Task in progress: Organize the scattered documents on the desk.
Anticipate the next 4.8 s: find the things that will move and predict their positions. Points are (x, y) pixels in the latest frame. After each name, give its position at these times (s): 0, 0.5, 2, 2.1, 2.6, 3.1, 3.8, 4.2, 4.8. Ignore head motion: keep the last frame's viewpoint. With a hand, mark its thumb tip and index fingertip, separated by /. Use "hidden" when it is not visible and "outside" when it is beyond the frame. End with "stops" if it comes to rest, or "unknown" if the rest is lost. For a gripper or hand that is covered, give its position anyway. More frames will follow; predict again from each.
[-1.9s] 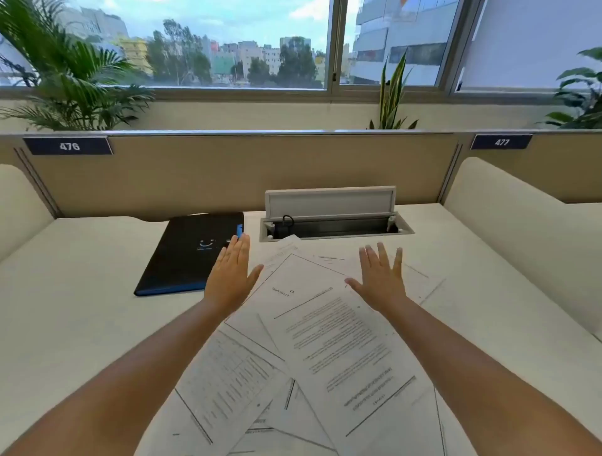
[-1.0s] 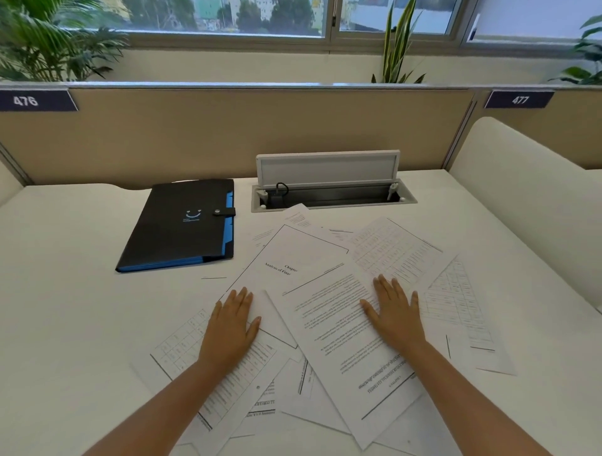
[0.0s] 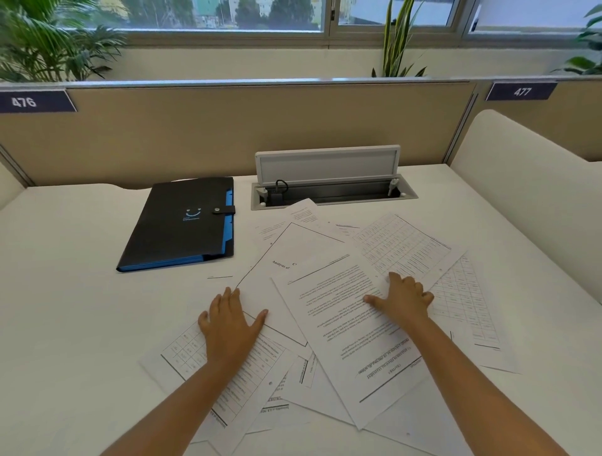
printed text sheets: (350, 329) (329, 295) (333, 251) (334, 250) (247, 266) (210, 333) (189, 354) (193, 420) (193, 420)
sheet with printed table: (235, 376) (235, 376) (235, 376) (235, 376) (235, 376) (285, 329) (309, 341) (325, 303) (287, 272)
left hand: (262, 309)/(233, 287) (274, 312)/(258, 293) (285, 247)/(277, 233) (289, 246)/(281, 235) (199, 260)/(203, 261) (156, 326)/(153, 327) (142, 333)/(119, 325) (251, 282)/(243, 270) (242, 286)/(244, 280)
right hand: (361, 295)/(392, 273) (367, 277)/(379, 274) (365, 252)/(371, 241) (366, 251)/(372, 243) (339, 307)/(356, 286) (320, 317)/(339, 306) (372, 289)/(371, 279) (401, 234)/(399, 226) (391, 240)/(406, 232)

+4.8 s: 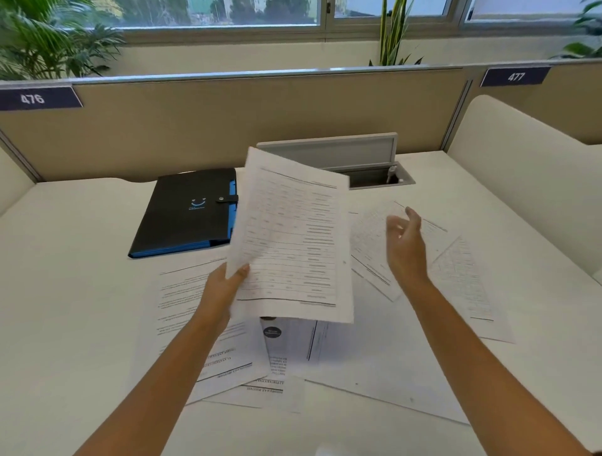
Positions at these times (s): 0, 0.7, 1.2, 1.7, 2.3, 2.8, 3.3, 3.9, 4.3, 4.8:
sheet with printed table: (292, 240) (242, 264) (244, 270) (236, 264) (239, 261) (231, 261) (201, 261) (219, 275) (221, 274) (216, 204)
sheet with circle diagram: (277, 362) (277, 362) (277, 362) (281, 366) (279, 344) (281, 338) (294, 267) (286, 286) (274, 291) (252, 283)
left hand: (249, 264)/(250, 259) (211, 298)/(209, 289) (212, 299)/(211, 290) (209, 298)/(208, 291) (211, 297)/(210, 288) (204, 295)/(204, 285) (198, 299)/(199, 293) (235, 300)/(238, 293) (248, 296)/(249, 294) (225, 295)/(221, 282)
right hand: (388, 216)/(403, 209) (308, 322)/(322, 276) (289, 316)/(308, 266) (272, 351)/(282, 291) (274, 350)/(281, 285) (282, 302)/(282, 301) (339, 226)/(337, 222) (332, 250)/(329, 243) (299, 326)/(293, 301) (365, 277)/(385, 260)

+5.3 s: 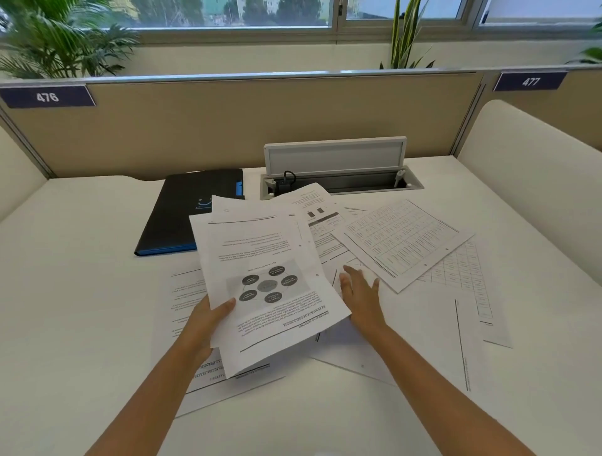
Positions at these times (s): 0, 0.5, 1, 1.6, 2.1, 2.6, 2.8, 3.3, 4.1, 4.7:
printed text sheets: (202, 371) (202, 371) (202, 371) (202, 371) (202, 371) (173, 382) (177, 375) hidden hidden hidden
sheet with printed table: (235, 204) (286, 120) hidden hidden hidden hidden hidden hidden hidden hidden
sheet with circle diagram: (266, 287) (282, 228) (301, 252) (289, 245) (256, 284) (237, 326) (242, 306) (245, 256) (225, 309) (226, 331)
mostly blank sheet: (404, 334) (397, 344) stops
left hand: (237, 299)/(236, 286) (253, 259)/(253, 250) (266, 244)/(251, 224) (253, 278)/(249, 271) (175, 324)/(149, 324) (190, 316)/(190, 310) (193, 298)/(191, 286) (194, 263)/(180, 240) (169, 314)/(172, 307) (174, 332)/(158, 323)
right hand: (343, 274)/(344, 266) (333, 237)/(335, 223) (334, 243)/(337, 224) (331, 285)/(331, 279) (299, 307)/(306, 291) (276, 336)/(289, 313) (291, 312)/(300, 294) (285, 273)/(295, 251) (324, 294)/(343, 264) (366, 290)/(374, 274)

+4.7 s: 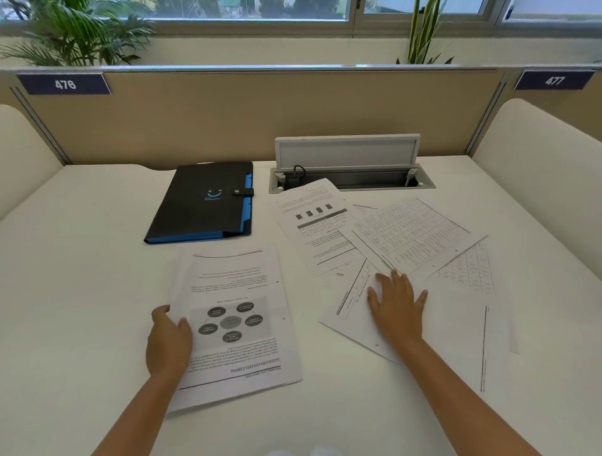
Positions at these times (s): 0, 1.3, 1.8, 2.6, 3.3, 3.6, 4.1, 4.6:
sheet with circle diagram: (230, 322) (240, 311) stops
mostly blank sheet: (414, 324) (416, 327) (414, 327) (407, 322) (329, 287) (336, 289) (394, 309) (390, 272)
sheet with printed table: (414, 240) (414, 240) (414, 240) (414, 240) (388, 239) (391, 240) (355, 268) (325, 255)
left hand: (180, 320)/(164, 310) (331, 312)/(319, 292) (309, 309)/(310, 294) (321, 309)/(328, 298) (251, 298)/(249, 292) (274, 309)/(279, 306) (295, 298)/(302, 309) (277, 295)/(278, 288)
right hand: (371, 288)/(380, 273) (363, 292)/(376, 277) (364, 291)/(377, 279) (359, 289)/(381, 261) (365, 282)/(373, 261) (374, 275)/(371, 278) (303, 310)/(305, 308) (340, 286)/(341, 298)

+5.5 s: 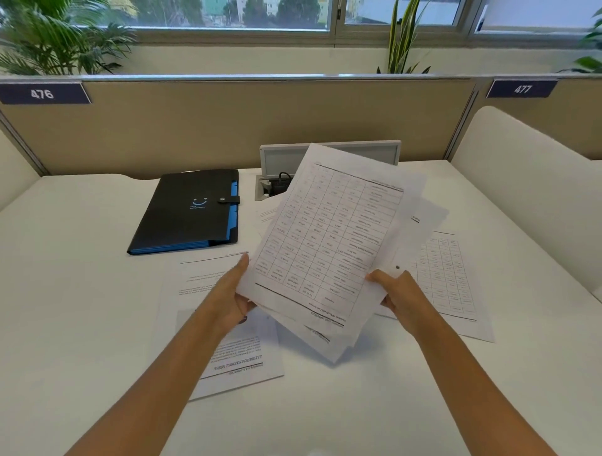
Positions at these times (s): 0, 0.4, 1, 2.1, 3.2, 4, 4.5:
sheet with printed table: (329, 243) (322, 239) (324, 248) (250, 307) (254, 243) (256, 255) (237, 287)
left hand: (253, 256)/(263, 260) (284, 253)/(282, 236) (293, 249)/(288, 234) (157, 320)/(134, 321) (216, 274)/(215, 250) (225, 286)/(224, 272) (204, 323)/(202, 310)
right hand: (364, 273)/(364, 259) (356, 250)/(362, 242) (343, 264)/(350, 244) (283, 330)/(296, 301) (299, 270)/(312, 248) (299, 299)/(298, 288) (308, 293)/(300, 303)

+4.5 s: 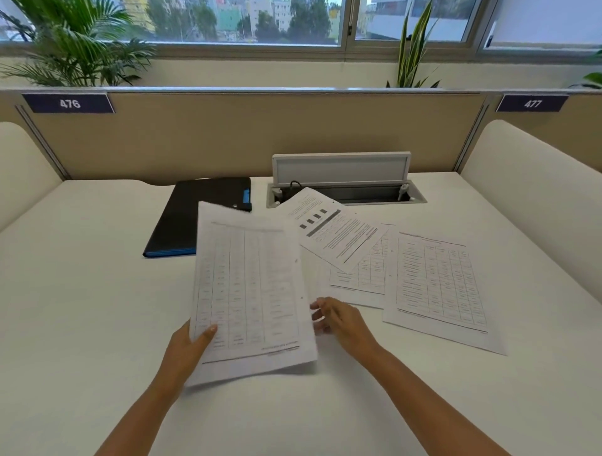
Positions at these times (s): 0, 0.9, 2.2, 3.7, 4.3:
sheet with printed table: (249, 291) (244, 316) (260, 354) stops
sheet with bar chart: (327, 228) (327, 228) (296, 281) (308, 202) (306, 250)
sheet with printed table: (362, 275) (362, 267) (274, 354) (222, 202) hidden
left hand: (217, 325)/(214, 313) (197, 334)/(181, 324) (252, 323)/(251, 310) (256, 257)/(250, 246) (270, 253)/(267, 240)
right hand: (319, 299)/(310, 308) (327, 287)/(340, 262) (292, 316)/(299, 287) (339, 260)/(348, 242) (335, 256)/(340, 239)

